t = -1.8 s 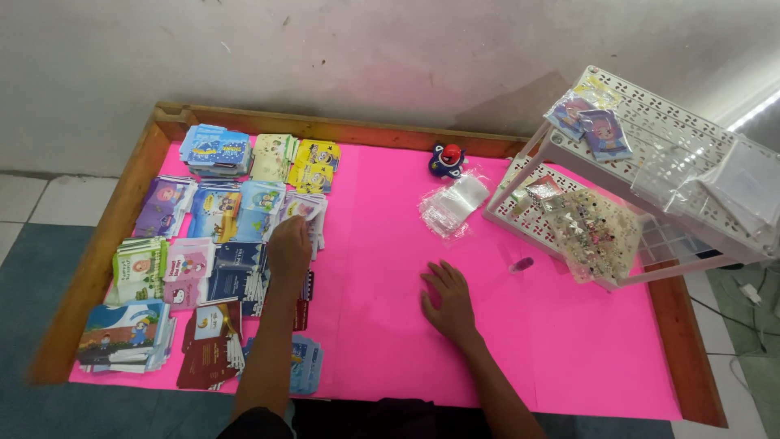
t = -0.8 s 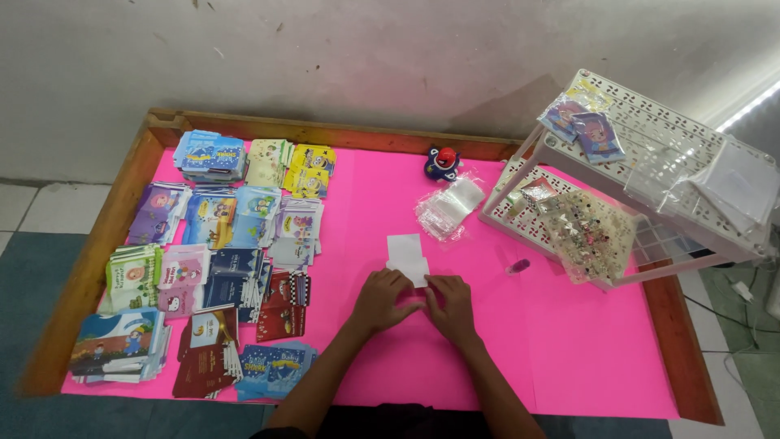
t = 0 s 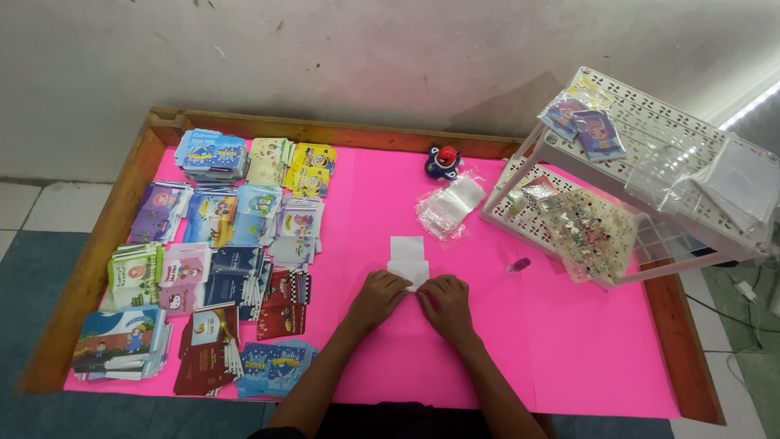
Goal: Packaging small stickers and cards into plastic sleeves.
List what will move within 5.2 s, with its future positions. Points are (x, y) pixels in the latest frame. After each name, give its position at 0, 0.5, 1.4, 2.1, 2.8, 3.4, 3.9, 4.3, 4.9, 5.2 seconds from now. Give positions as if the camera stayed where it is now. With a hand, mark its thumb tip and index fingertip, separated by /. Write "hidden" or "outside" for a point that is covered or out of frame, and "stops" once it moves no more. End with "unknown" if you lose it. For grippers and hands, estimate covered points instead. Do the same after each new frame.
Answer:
left hand: (409, 292)/(409, 286) (408, 293)/(409, 289) (400, 289)/(407, 286) (397, 297)/(405, 292) (405, 292)/(403, 290) (405, 292)/(402, 264) (399, 291)/(400, 262) (380, 282)/(383, 259) (391, 281)/(391, 269) (395, 282)/(388, 273)
right hand: (420, 293)/(418, 292) (417, 293)/(419, 293) (421, 293)/(419, 282) (419, 291)/(415, 284) (414, 292)/(415, 290) (412, 291)/(415, 284) (425, 292)/(423, 281) (422, 288)/(418, 275) (421, 286)/(419, 273) (424, 281)/(432, 264)

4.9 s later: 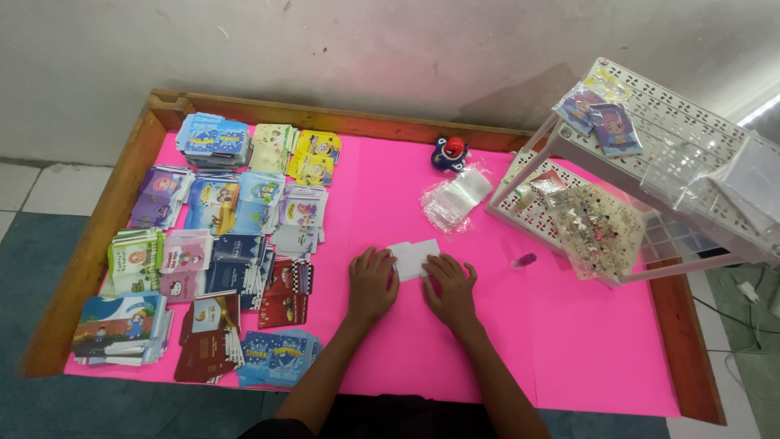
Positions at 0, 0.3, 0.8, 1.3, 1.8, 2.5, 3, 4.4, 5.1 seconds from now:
lilac and white printed paper sleeve: (412, 259) (412, 259) (412, 258) (401, 256) (399, 251) (401, 256) (400, 255) (402, 261) (405, 273)
right hand: (424, 278)/(422, 265) (427, 273)/(435, 257) (429, 269)/(449, 245) (405, 279)/(404, 267) (401, 276)/(403, 267) (416, 271)/(415, 266) (413, 268)/(410, 244) (417, 267)/(414, 266) (517, 255)/(546, 254)

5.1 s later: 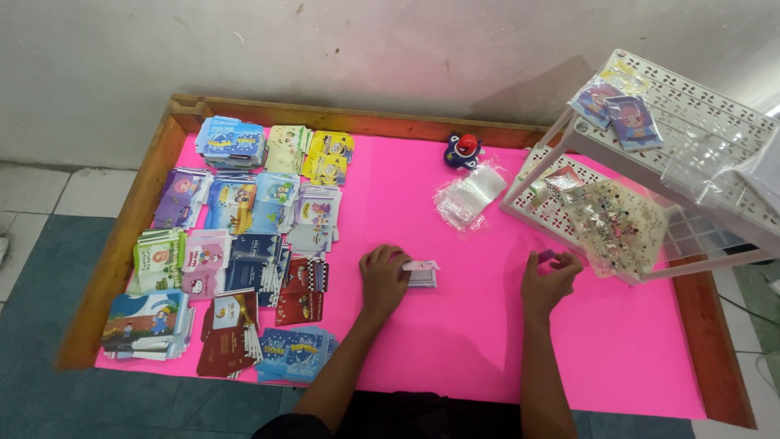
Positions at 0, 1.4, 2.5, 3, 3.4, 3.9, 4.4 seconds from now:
purple glue stick: (545, 257) (435, 291) (443, 286) (438, 270) (438, 275) (438, 269) (443, 285)
right hand: (534, 254)/(565, 252) (429, 296)/(432, 285) (436, 288)/(441, 278) (431, 275)/(436, 265) (433, 277)/(438, 270) (431, 272)/(435, 265) (437, 289)/(442, 280)

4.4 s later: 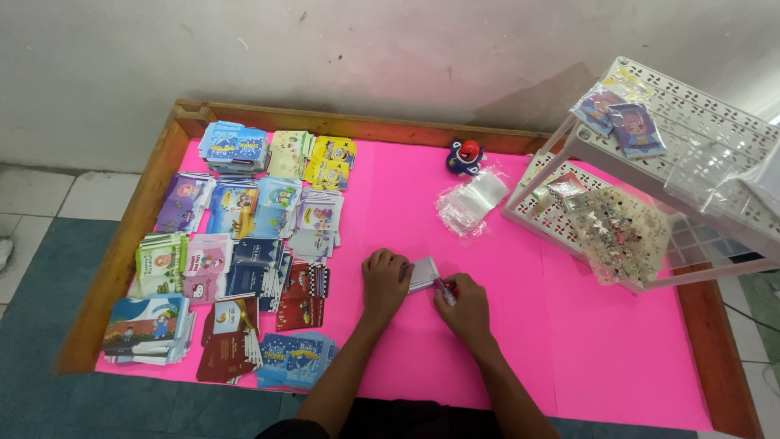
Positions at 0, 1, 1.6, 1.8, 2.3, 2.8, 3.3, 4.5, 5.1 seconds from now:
purple glue stick: (445, 290) (444, 292) (450, 289) (447, 285) (438, 272) (438, 272) (437, 295) (522, 261) (521, 268)
left hand: (412, 268)/(406, 266) (411, 267)/(406, 267) (411, 267)/(408, 266) (411, 268)/(408, 266) (410, 267)/(407, 266) (410, 268)/(407, 267) (410, 268)/(407, 266) (425, 280)/(416, 259) (422, 280)/(420, 269)
right hand: (439, 294)/(444, 285) (436, 295)/(442, 287) (442, 289)/(449, 281) (438, 285)/(443, 277) (431, 273)/(436, 268) (433, 274)/(437, 266) (430, 296)/(435, 288) (510, 261)/(528, 257) (509, 266)/(521, 253)

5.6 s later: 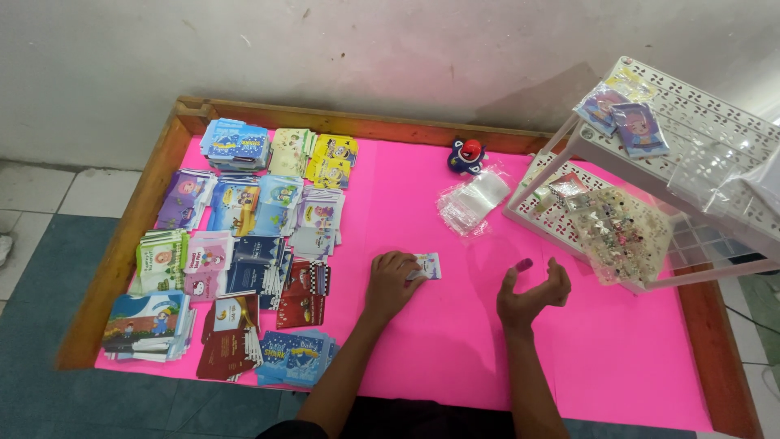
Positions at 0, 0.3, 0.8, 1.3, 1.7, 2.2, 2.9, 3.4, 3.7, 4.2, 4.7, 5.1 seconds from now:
left hand: (426, 277)/(420, 270) (421, 275)/(418, 272) (417, 279)/(419, 268) (413, 279)/(418, 266) (411, 282)/(418, 265) (410, 280)/(421, 262) (413, 278)/(418, 260) (413, 278)/(419, 263) (408, 271)/(417, 263) (411, 267)/(404, 247) (410, 274)/(409, 270) (411, 269)/(408, 253)
right hand: (515, 265)/(553, 254) (432, 276)/(428, 259) (428, 278)/(421, 263) (435, 282)/(427, 262) (440, 283)/(431, 262) (426, 284)/(426, 264) (427, 279)/(428, 269) (432, 273)/(429, 274) (434, 275)/(427, 278) (436, 275)/(439, 266) (415, 288)/(425, 269) (442, 272)/(441, 268)

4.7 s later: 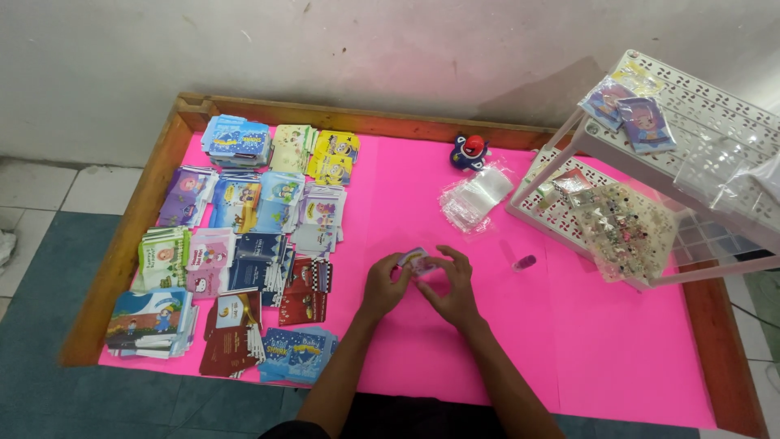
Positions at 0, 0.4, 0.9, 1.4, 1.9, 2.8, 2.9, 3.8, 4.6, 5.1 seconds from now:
lilac and white printed paper sleeve: (417, 262) (431, 260) (427, 270) (431, 273) (434, 265) stops
purple glue stick: (524, 262) (524, 262) (524, 262) (524, 262) (524, 262) (445, 290) (442, 291) (460, 268) (542, 259) (539, 259)
left hand: (411, 267)/(410, 263) (412, 262)/(409, 245) (420, 268)/(414, 248) (424, 279)/(426, 256) (424, 277)/(430, 260) (424, 274)/(426, 262) (424, 273)/(425, 262) (422, 272)/(426, 264) (429, 275)/(427, 247) (428, 276)/(424, 272)
right hand: (416, 281)/(426, 261) (443, 264)/(442, 261) (436, 276)/(439, 275) (441, 265)/(446, 265) (471, 259)/(480, 248) (439, 291)/(444, 284) (434, 292)/(440, 285) (451, 267)/(457, 264) (528, 258)/(548, 256) (523, 260)/(542, 255)

